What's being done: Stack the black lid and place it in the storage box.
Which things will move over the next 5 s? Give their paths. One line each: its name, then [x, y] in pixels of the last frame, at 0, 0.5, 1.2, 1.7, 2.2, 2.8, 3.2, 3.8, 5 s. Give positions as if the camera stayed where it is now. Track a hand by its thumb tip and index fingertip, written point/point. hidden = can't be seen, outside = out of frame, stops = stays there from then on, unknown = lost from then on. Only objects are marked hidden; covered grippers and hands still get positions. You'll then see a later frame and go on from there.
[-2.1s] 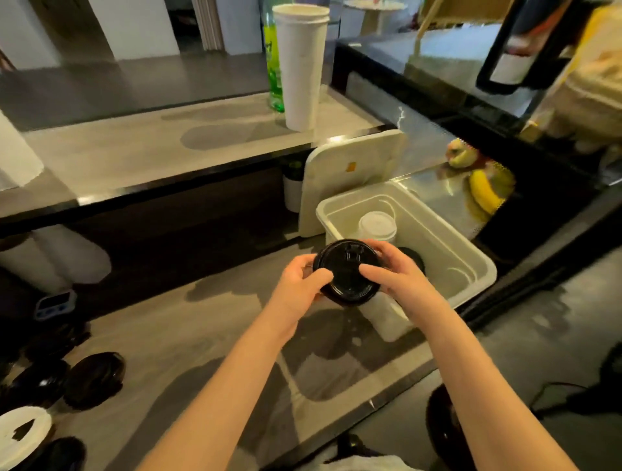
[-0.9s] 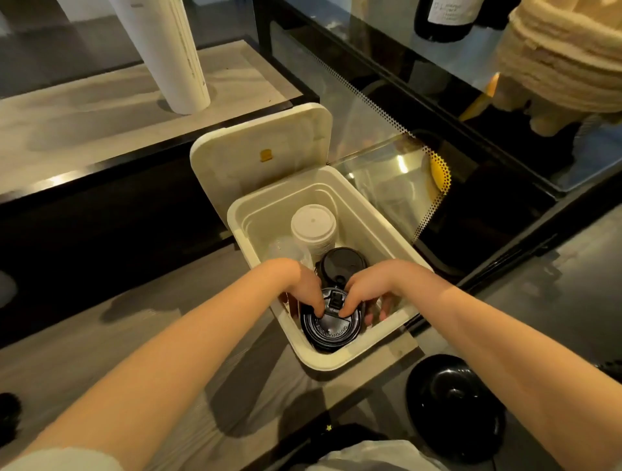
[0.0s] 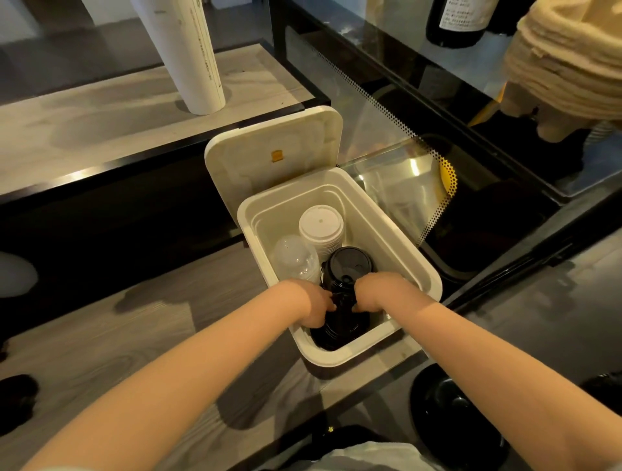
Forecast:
left hand: [321, 312]/[338, 301] [305, 316]/[311, 304] [267, 262]/[269, 238] [72, 336]/[78, 306] outside outside outside outside outside
right hand: [350, 310]/[364, 299] [336, 311]/[355, 300] [306, 272]/[319, 260] [108, 325]/[123, 294] outside/[3, 390] outside outside outside outside

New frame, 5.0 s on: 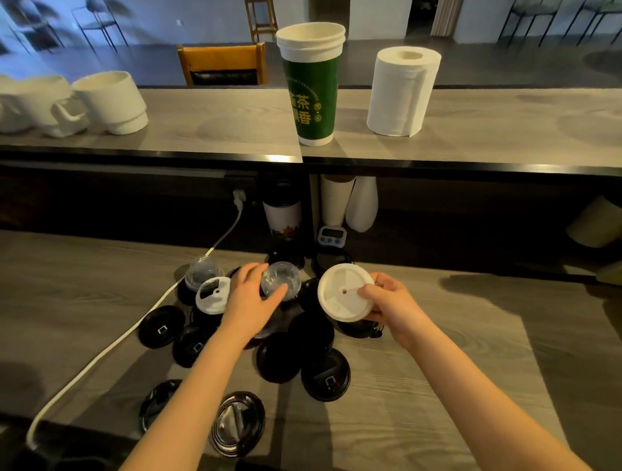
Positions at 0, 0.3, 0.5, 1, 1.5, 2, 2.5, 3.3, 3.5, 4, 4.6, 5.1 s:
white cup lid: [346, 292] [317, 278] [312, 280] [329, 262] [402, 283] [563, 317] outside outside outside outside outside outside
white cup lid: [215, 295] [222, 292] [225, 293] [296, 273] hidden hidden hidden hidden hidden hidden hidden hidden
left hand: [283, 283]/[265, 260] [243, 298]/[209, 272] [236, 308]/[211, 279] [315, 295]/[281, 241] [410, 331]/[372, 233] [536, 304]/[522, 295] outside outside outside outside outside outside
right hand: [357, 290]/[357, 286] [324, 276]/[329, 274] [318, 278]/[321, 277] [336, 252]/[330, 248] [411, 267]/[391, 263] [579, 300]/[562, 284] outside outside outside outside outside outside

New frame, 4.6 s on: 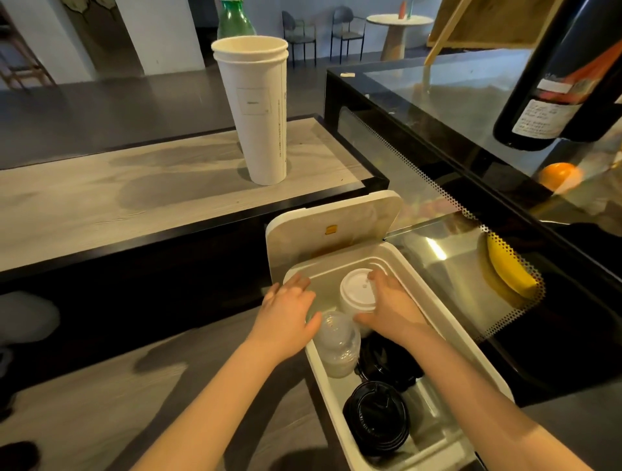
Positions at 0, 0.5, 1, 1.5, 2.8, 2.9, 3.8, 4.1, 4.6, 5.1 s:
left hand: [321, 308]/[316, 289] [320, 308]/[310, 290] [307, 315]/[296, 285] [109, 432]/[101, 382] outside outside outside outside outside outside
right hand: [355, 316]/[367, 277] [362, 301]/[359, 277] [348, 305]/[353, 272] [171, 416]/[174, 366] outside outside outside outside outside outside

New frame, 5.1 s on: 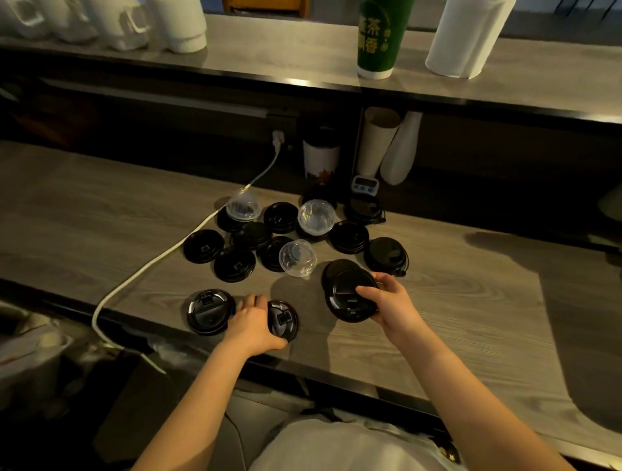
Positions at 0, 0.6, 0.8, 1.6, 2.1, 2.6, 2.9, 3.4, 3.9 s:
black cup lid: [276, 321] [373, 276] [377, 278] [318, 272] [301, 281] [358, 250] hidden hidden hidden
black cup lid: [211, 311] [211, 311] [211, 311] [211, 311] [236, 304] [327, 258] [351, 271] [361, 282] [350, 271]
left hand: [288, 342]/[267, 299] [367, 301]/[354, 241] [373, 304]/[358, 241] [266, 281]/[247, 263] [250, 307]/[221, 278] [346, 272]/[313, 207] [372, 288]/[344, 218] [367, 282]/[343, 232] [255, 264]/[227, 247]
right hand: [355, 289]/[360, 279] [383, 261]/[362, 259] [372, 270]/[366, 263] [322, 266]/[329, 254] [309, 278]/[314, 268] [355, 253]/[360, 246] [377, 249]/[352, 247] [375, 271]/[368, 263] [351, 251]/[359, 250]

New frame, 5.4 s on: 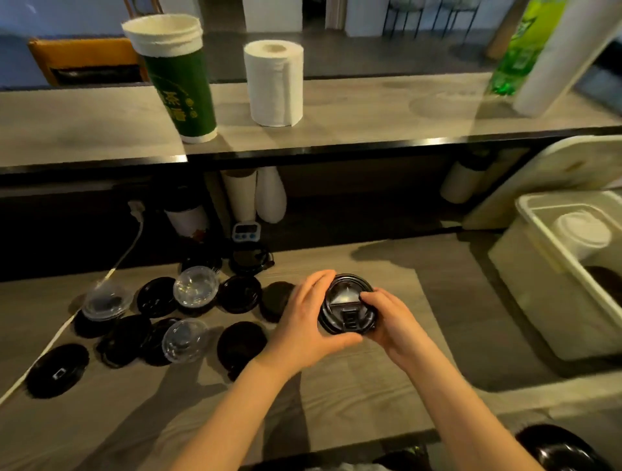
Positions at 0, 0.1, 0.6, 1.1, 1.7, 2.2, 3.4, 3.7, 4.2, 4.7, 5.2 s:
black cup lid: [347, 305] [385, 296] [600, 244] outside outside outside outside stops
black lid with stopper tab: [242, 347] [242, 347] [242, 347] [242, 347] [242, 347] [242, 347] [242, 347] [242, 347] [247, 346] [248, 346] [248, 317]
black lid with stopper tab: [278, 301] [278, 301] [278, 301] [278, 301] [278, 301] [278, 301] [278, 301] [278, 301] [284, 299] [287, 303] [295, 282]
left hand: [361, 330]/[337, 264] [382, 302]/[353, 254] [556, 240]/[537, 233] [616, 222]/[610, 213] outside/[620, 281] [606, 308]/[580, 301] [472, 254]/[454, 233] [341, 304]/[326, 287] [261, 357]/[244, 305] [254, 362]/[243, 316] [261, 337]/[237, 289]
right hand: [357, 296]/[353, 298] [392, 289]/[384, 286] [588, 241]/[567, 233] outside outside outside/[621, 316] [522, 256]/[515, 232] [394, 294]/[388, 272] [293, 318]/[292, 286] [277, 322]/[290, 281] [275, 296]/[296, 265]

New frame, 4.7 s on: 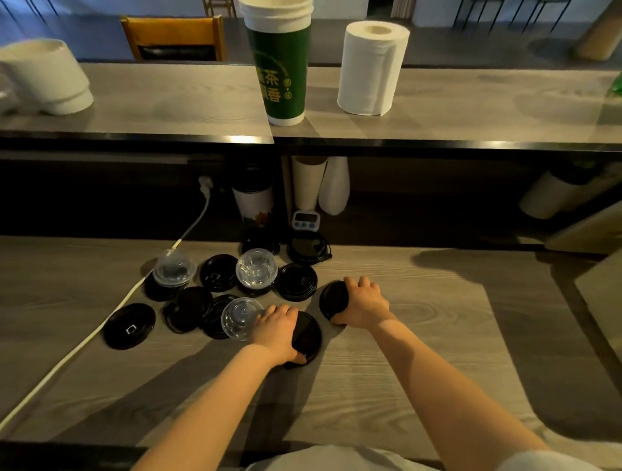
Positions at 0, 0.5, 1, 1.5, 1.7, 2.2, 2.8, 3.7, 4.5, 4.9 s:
black lid with stopper tab: [297, 337] [305, 309] [319, 303] hidden hidden hidden hidden hidden hidden hidden
black lid with stopper tab: [339, 300] [356, 281] [326, 296] [330, 296] [309, 289] [275, 288] [346, 285] outside outside outside
black cup lid: hidden [342, 309] [342, 309] [342, 309] [342, 309] [337, 306] [427, 288] outside outside outside
left hand: [306, 355]/[296, 306] [320, 332]/[298, 280] [339, 327]/[306, 257] [317, 290]/[320, 273] [297, 286]/[302, 275] [276, 290]/[265, 277] [341, 282]/[337, 269] outside outside outside
right hand: [330, 319]/[345, 278] [337, 293]/[359, 264] [318, 305]/[315, 269] [330, 300]/[322, 257] [339, 278]/[333, 253] [326, 324]/[342, 280] [405, 303]/[431, 265] outside outside outside

